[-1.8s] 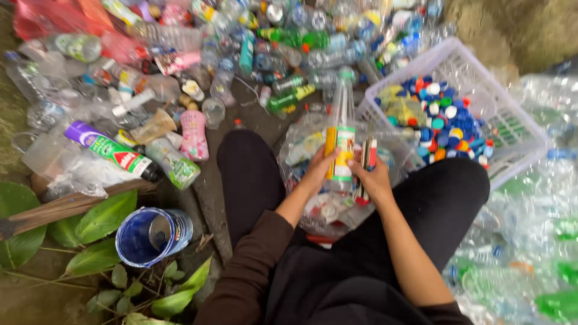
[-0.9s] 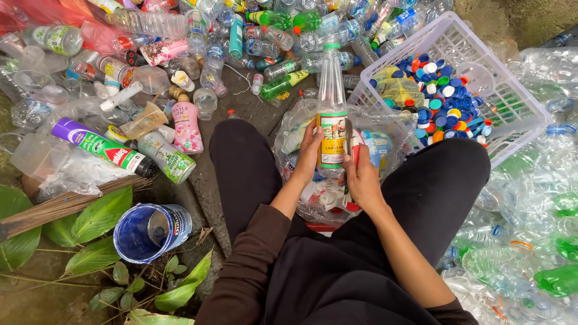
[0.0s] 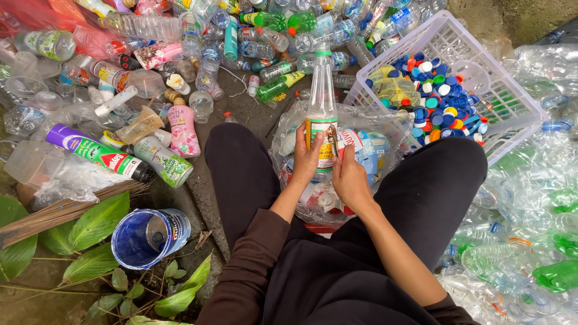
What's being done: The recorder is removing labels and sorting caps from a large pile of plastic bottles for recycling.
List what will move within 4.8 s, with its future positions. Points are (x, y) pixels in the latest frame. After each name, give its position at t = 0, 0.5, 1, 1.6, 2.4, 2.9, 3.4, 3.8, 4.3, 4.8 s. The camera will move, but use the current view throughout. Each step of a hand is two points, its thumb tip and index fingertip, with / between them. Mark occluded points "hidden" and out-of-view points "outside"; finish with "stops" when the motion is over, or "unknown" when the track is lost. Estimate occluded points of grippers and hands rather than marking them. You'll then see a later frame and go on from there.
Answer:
tall clear bottle with green neck ring: (322, 113) (320, 111) (311, 104) (314, 105) (324, 108) (319, 104) (313, 107) (306, 102) (307, 103) (297, 97)
red and black utility knife: (339, 165) (339, 170) (341, 200) (351, 151) (342, 160) (340, 174) (341, 195) (342, 181) (340, 183) (344, 198)
yellow, white and green paper label: (323, 137) (321, 135) (315, 130) (318, 127) (323, 133) (320, 129) (316, 130) (311, 124) (311, 124) (304, 119)
left hand: (320, 134)/(310, 120) (318, 132)/(310, 120) (309, 125)/(300, 113) (307, 125)/(308, 118) (324, 132)/(309, 115) (318, 127)/(307, 112) (310, 126)/(304, 116) (304, 121)/(298, 111) (305, 123)/(299, 111) (298, 119)/(292, 109)
right hand: (335, 160)/(341, 155) (334, 164)/(339, 161) (335, 198)/(339, 196) (344, 145)/(345, 139) (337, 144)/(341, 146) (335, 158)/(337, 157) (332, 185)/(337, 182) (332, 171)/(338, 168) (332, 175)/(338, 171) (334, 187)/(338, 183)

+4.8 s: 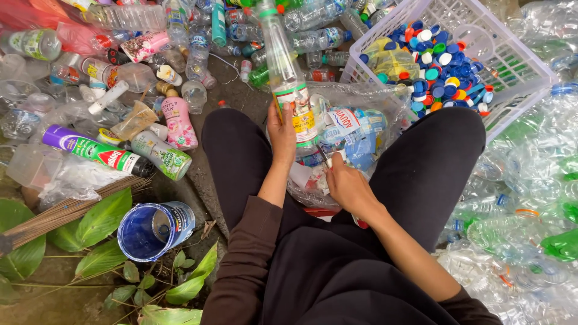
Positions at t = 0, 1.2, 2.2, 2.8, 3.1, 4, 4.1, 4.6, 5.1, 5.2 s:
tall clear bottle with green neck ring: (286, 81) (291, 85) (298, 89) (290, 95) (292, 98) (266, 90) (254, 87) (283, 92) (303, 93) (306, 93)
red and black utility knife: (340, 182) (351, 169) (351, 164) (356, 163) (355, 161) (360, 170) (361, 169) (360, 174) (354, 165) (352, 165)
yellow, white and green paper label: (294, 104) (297, 106) (305, 110) (295, 106) (298, 109) (277, 96) (270, 93) (290, 109) (309, 116) (312, 116)
white-backed paper label strip: hidden (306, 133) (327, 130) (325, 128) (328, 126) (343, 126) (344, 130) (337, 140) hidden hidden
left hand: (289, 105)/(281, 94) (286, 108)/(289, 98) (304, 116)/(302, 107) (282, 114)/(295, 110) (285, 113)/(299, 111) (270, 107)/(271, 90) (265, 105)/(256, 87) (284, 110)/(283, 99) (302, 111)/(298, 100) (304, 112)/(300, 102)
right hand: (329, 172)/(334, 168) (325, 159)/(319, 134) (350, 142)/(342, 125) (356, 138)/(351, 124) (354, 138)/(349, 124) (359, 142)/(358, 134) (363, 140)/(360, 132) (355, 146)/(355, 146) (327, 153)/(322, 127) (328, 150)/(323, 126)

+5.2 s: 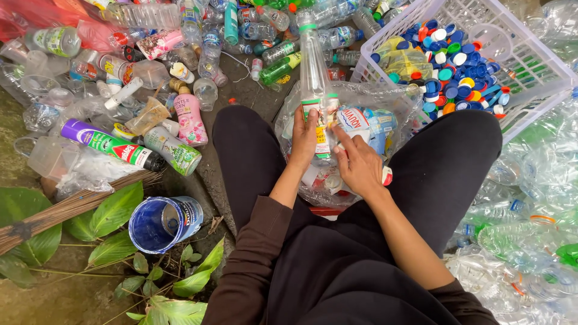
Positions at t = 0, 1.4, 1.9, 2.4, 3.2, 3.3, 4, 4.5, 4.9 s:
tall clear bottle with green neck ring: (316, 92) (307, 103) (304, 101) (327, 111) (298, 99) (295, 100) (299, 95) (309, 97) (320, 95)
red and black utility knife: (361, 165) (377, 153) (353, 168) (368, 159) (374, 162) (374, 163) (371, 160) (354, 157) (363, 158)
yellow, white and green paper label: (322, 115) (332, 105) (323, 109) (343, 126) (353, 129) (350, 131) (341, 147) hidden hidden
left hand: (314, 111)/(310, 100) (322, 119)/(314, 113) (324, 118)/(300, 107) (340, 143)/(322, 114) (291, 117)/(307, 100) (290, 114)/(303, 98) (313, 116)/(300, 99) (321, 116)/(309, 107) (342, 129)/(336, 117)
right hand: (337, 149)/(332, 125) (383, 131)/(382, 116) (351, 152)/(350, 125) (374, 135)/(371, 115) (373, 135)/(373, 122) (372, 137)/(372, 124) (360, 151)/(363, 154) (329, 165)/(337, 146) (345, 153)/(351, 137)

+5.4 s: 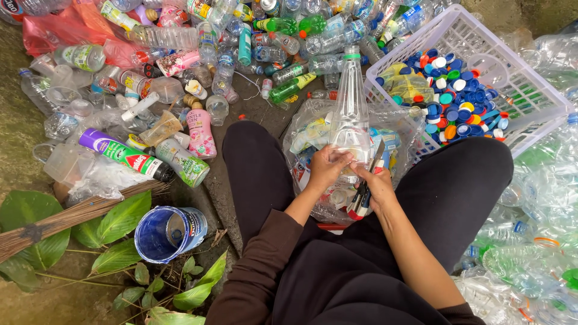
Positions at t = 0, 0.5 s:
red and black utility knife: (368, 181) (381, 184)
left hand: (354, 154)/(346, 150) (345, 140)/(338, 132)

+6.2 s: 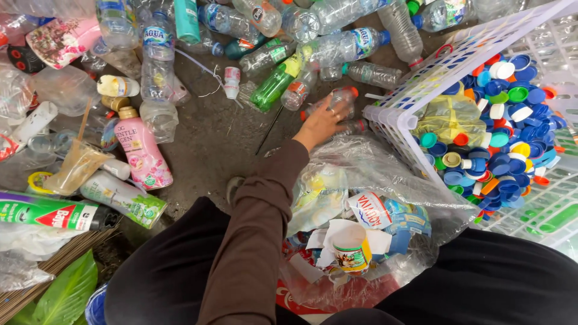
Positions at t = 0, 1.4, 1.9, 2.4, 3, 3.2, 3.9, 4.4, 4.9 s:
red and black utility knife: hidden hidden hidden (561, 318) (398, 301) (391, 258) (377, 282) (369, 296) (351, 297)
Aqua water bottle with blue cap: (343, 48) (343, 48) (350, 48) (472, 149) outside (338, 303) (337, 296) (326, 293) (326, 263)
small clear bottle with orange cap and red label: (331, 103) (267, 169) stops
blue Aqua label: (363, 42) (363, 42) (370, 37) (519, 113) (354, 312) (333, 290) (335, 283) (325, 280) (326, 252)
left hand: (336, 125)/(348, 120) (249, 69)/(246, 69) (338, 47)/(315, 58) (379, 215)/(404, 148) (353, 288)/(348, 240) (340, 261)/(315, 209) (344, 254)/(320, 205) (315, 234)/(311, 206) (320, 218)/(310, 195)

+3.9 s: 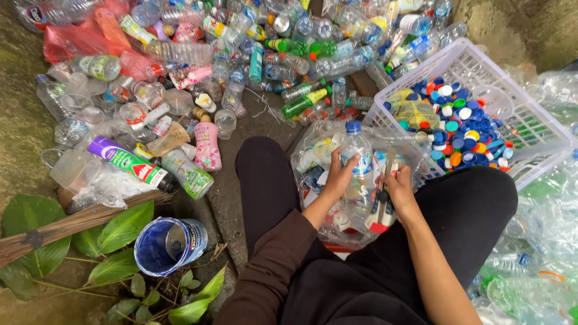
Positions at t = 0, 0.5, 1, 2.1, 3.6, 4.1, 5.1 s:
red and black utility knife: (385, 194) (378, 194) (367, 195) (365, 219) (393, 192) (403, 188) (398, 200)
Aqua water bottle with blue cap: (358, 176) (350, 175) (350, 172) (343, 165) (359, 185) (357, 184) (379, 181)
blue Aqua label: (357, 162) (350, 161) (350, 161) (343, 154) (350, 176) (345, 172) (332, 166)
left hand: (362, 153)/(345, 147) (343, 148)/(339, 146) (345, 151)/(337, 152) (341, 145)/(334, 138) (340, 160)/(347, 173) (346, 156)/(351, 167) (330, 159)/(329, 162)
right hand: (382, 175)/(388, 170) (369, 180)/(375, 177) (361, 182)/(367, 180) (356, 202)/(364, 204) (385, 177)/(388, 174) (399, 174)/(403, 174) (382, 182)/(386, 179)

